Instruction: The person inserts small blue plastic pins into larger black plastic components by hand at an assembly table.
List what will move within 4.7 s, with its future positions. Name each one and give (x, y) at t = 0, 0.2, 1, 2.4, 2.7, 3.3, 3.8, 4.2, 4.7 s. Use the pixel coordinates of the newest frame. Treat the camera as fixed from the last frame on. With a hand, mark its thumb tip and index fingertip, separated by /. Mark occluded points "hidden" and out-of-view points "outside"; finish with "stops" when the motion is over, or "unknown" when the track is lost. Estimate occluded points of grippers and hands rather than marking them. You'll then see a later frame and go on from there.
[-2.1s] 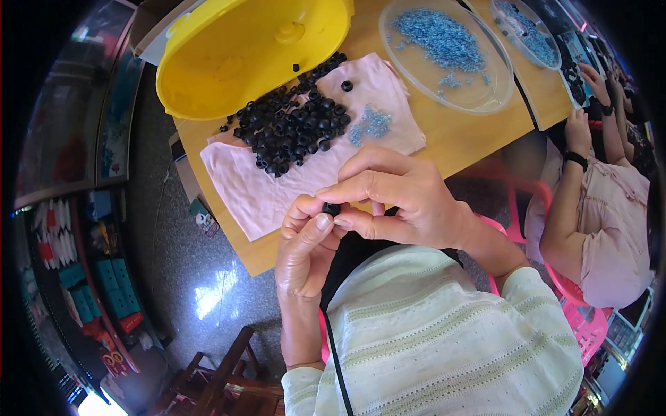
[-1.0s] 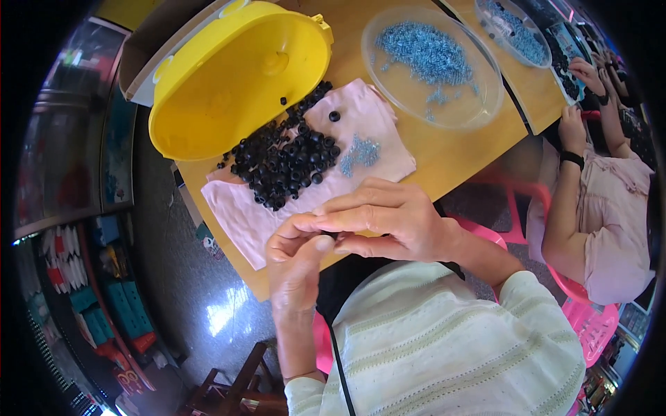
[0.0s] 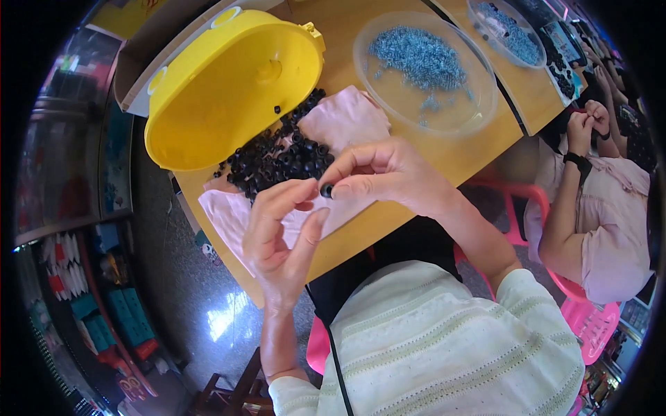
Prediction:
black round plastic cap: (327, 190) (338, 234) (321, 242) hidden (290, 236) (287, 237) (285, 236) (285, 235) (306, 239)
left hand: (321, 212)/(308, 185) (340, 241)/(331, 218) (323, 250)/(316, 233) (337, 262)/(332, 247) (298, 246)/(289, 234) (290, 242)/(283, 231) (286, 240)/(278, 229) (284, 239)/(278, 228) (307, 245)/(299, 233)
right hand: (339, 191)/(327, 183) (350, 233)/(337, 228) (356, 208)/(354, 201) (336, 257)/(343, 242) (309, 231)/(309, 222) (307, 209)/(299, 206) (331, 220)/(322, 210) (323, 217)/(319, 211) (325, 230)/(326, 219)

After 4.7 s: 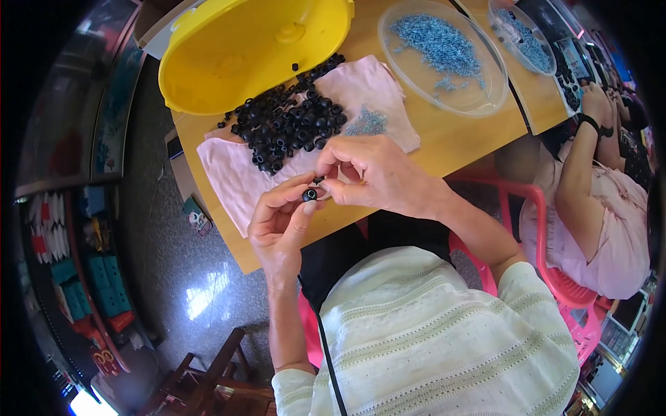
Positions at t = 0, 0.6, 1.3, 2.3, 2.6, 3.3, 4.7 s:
black round plastic cap: (309, 194) (306, 192) (314, 200) (333, 197) (334, 193) (331, 203) hidden
small black plastic insert: (318, 180) (320, 176) (318, 193) hidden hidden hidden hidden
left hand: (309, 204)/(302, 188) (309, 200)/(300, 185) (315, 208)/(308, 194) (329, 206)/(325, 193) (333, 206)/(327, 192) (331, 215)/(324, 199) outside
right hand: (330, 188)/(333, 176) (336, 172)/(329, 171) (329, 195)/(324, 186) (348, 204)/(338, 188) (352, 200)/(340, 185) (350, 203)/(345, 191) (327, 158)/(322, 146)

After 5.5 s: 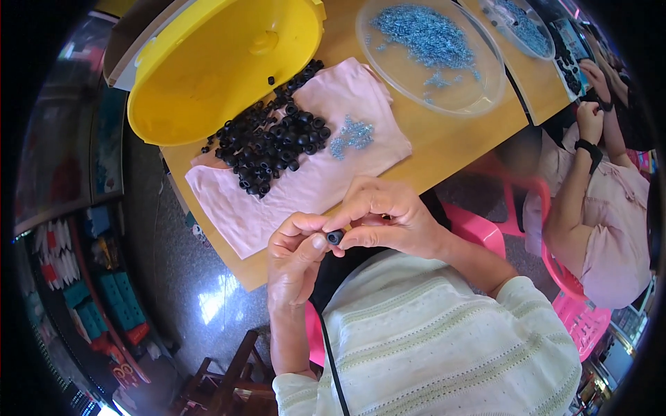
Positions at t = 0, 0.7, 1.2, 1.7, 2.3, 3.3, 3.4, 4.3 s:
black round plastic cap: (334, 237) (318, 197) (313, 198) (311, 194) (307, 189) (312, 211) (313, 212) (304, 198)
small blue springy pin: hidden hidden (344, 121) (334, 133) (319, 181) hidden hidden hidden
left hand: (318, 236)/(323, 222) (319, 203)/(313, 186) (316, 204)/(309, 190) (313, 194)/(309, 181) (319, 193)/(312, 172) (309, 218)/(301, 202) (310, 220)/(304, 203) (302, 204)/(298, 192)
right hand: (347, 248)/(335, 227) (362, 123)/(349, 111) (358, 123)/(361, 115) (354, 132)/(354, 122) (334, 185)/(339, 170) (335, 216)/(339, 208) (338, 217)/(332, 208) (332, 148)/(332, 140)

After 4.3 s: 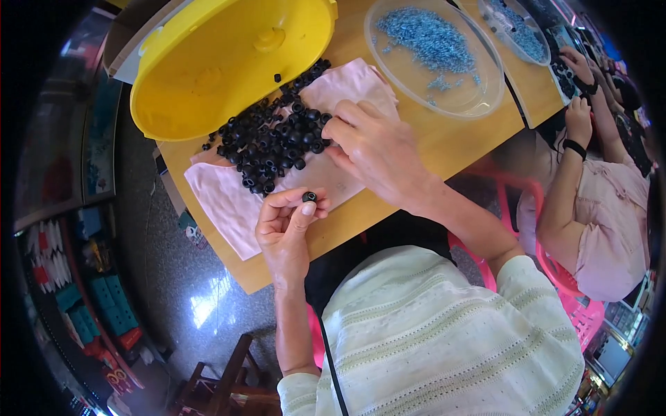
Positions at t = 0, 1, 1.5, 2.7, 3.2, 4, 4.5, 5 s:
black round plastic cap: (309, 198) (315, 217) (322, 215) hidden hidden hidden hidden hidden
small black plastic insert: (326, 142) (322, 215) hidden hidden hidden hidden hidden hidden
black round plastic cap: hidden hidden hidden hidden (321, 161) (342, 263) (312, 205) (320, 209)
small blue springy pin: hidden hidden hidden hidden hidden (344, 186) (337, 196) (329, 206)
left hand: (307, 203)/(302, 191) (311, 228)/(305, 211) (315, 222)/(311, 212) unknown
right hand: (337, 148)/(338, 139) (333, 215)/(323, 207) (336, 223)/(321, 206) (331, 140)/(341, 120) (333, 169)/(331, 148) (355, 265)/(342, 251) (349, 188)/(344, 182) (342, 210)/(336, 202)

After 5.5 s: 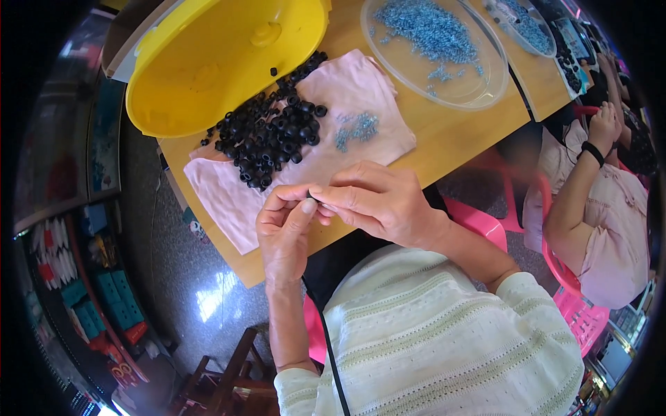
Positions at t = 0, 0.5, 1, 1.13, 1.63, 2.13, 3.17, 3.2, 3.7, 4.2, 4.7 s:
black round plastic cap: (311, 198) (303, 195) (305, 192) (307, 192) (291, 205) (313, 229) (325, 230) (324, 230) (332, 228) (329, 219) hidden
small black plastic insert: (274, 72) (274, 72) hidden hidden hidden (315, 228) hidden hidden hidden hidden hidden
left hand: (307, 202)/(309, 189) (296, 199)/(299, 187) (301, 197)/(302, 186) (302, 196)/(303, 186) (289, 215)/(287, 201) (309, 242)/(303, 219) (313, 237)/(314, 218) (313, 237)/(315, 218) (319, 232)/(325, 218) (319, 229)/(319, 215) (327, 225)/(323, 213)
right hand: (337, 206)/(318, 190) (335, 181)/(306, 170) (280, 77)/(281, 70) (282, 74)/(288, 74) (292, 150)/(289, 142) (332, 228)/(326, 215) (344, 231)/(322, 223) (343, 230)/(322, 222) (343, 225)/(328, 217) (345, 225)/(333, 209) (342, 220)/(329, 210)

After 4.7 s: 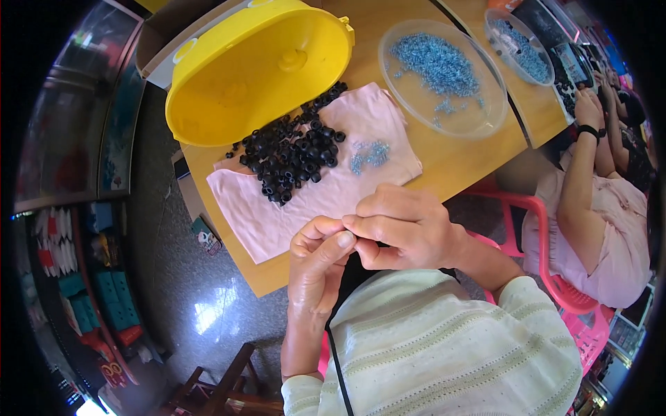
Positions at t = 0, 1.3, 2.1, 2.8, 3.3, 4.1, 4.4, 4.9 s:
black round plastic cap: hidden (343, 149) (344, 219) (327, 211) (320, 216) hidden hidden hidden
tangle of small blue pins: hidden hidden hidden (354, 171) (356, 180) (349, 190) (343, 192) (343, 199)
left hand: (344, 236)/(340, 225) (288, 174)/(289, 158) (346, 225)/(340, 212) (330, 215)/(322, 205) (312, 210)/(320, 199) (343, 195)/(340, 188) (332, 191)/(331, 190) (331, 211)/(327, 197)
right hand: (357, 233)/(348, 221) (353, 158)/(349, 141) (370, 220)/(366, 210) (364, 177)/(368, 170) (367, 186)/(373, 181) (361, 189)/(362, 193) (357, 196)/(359, 191) (357, 201)/(357, 196)

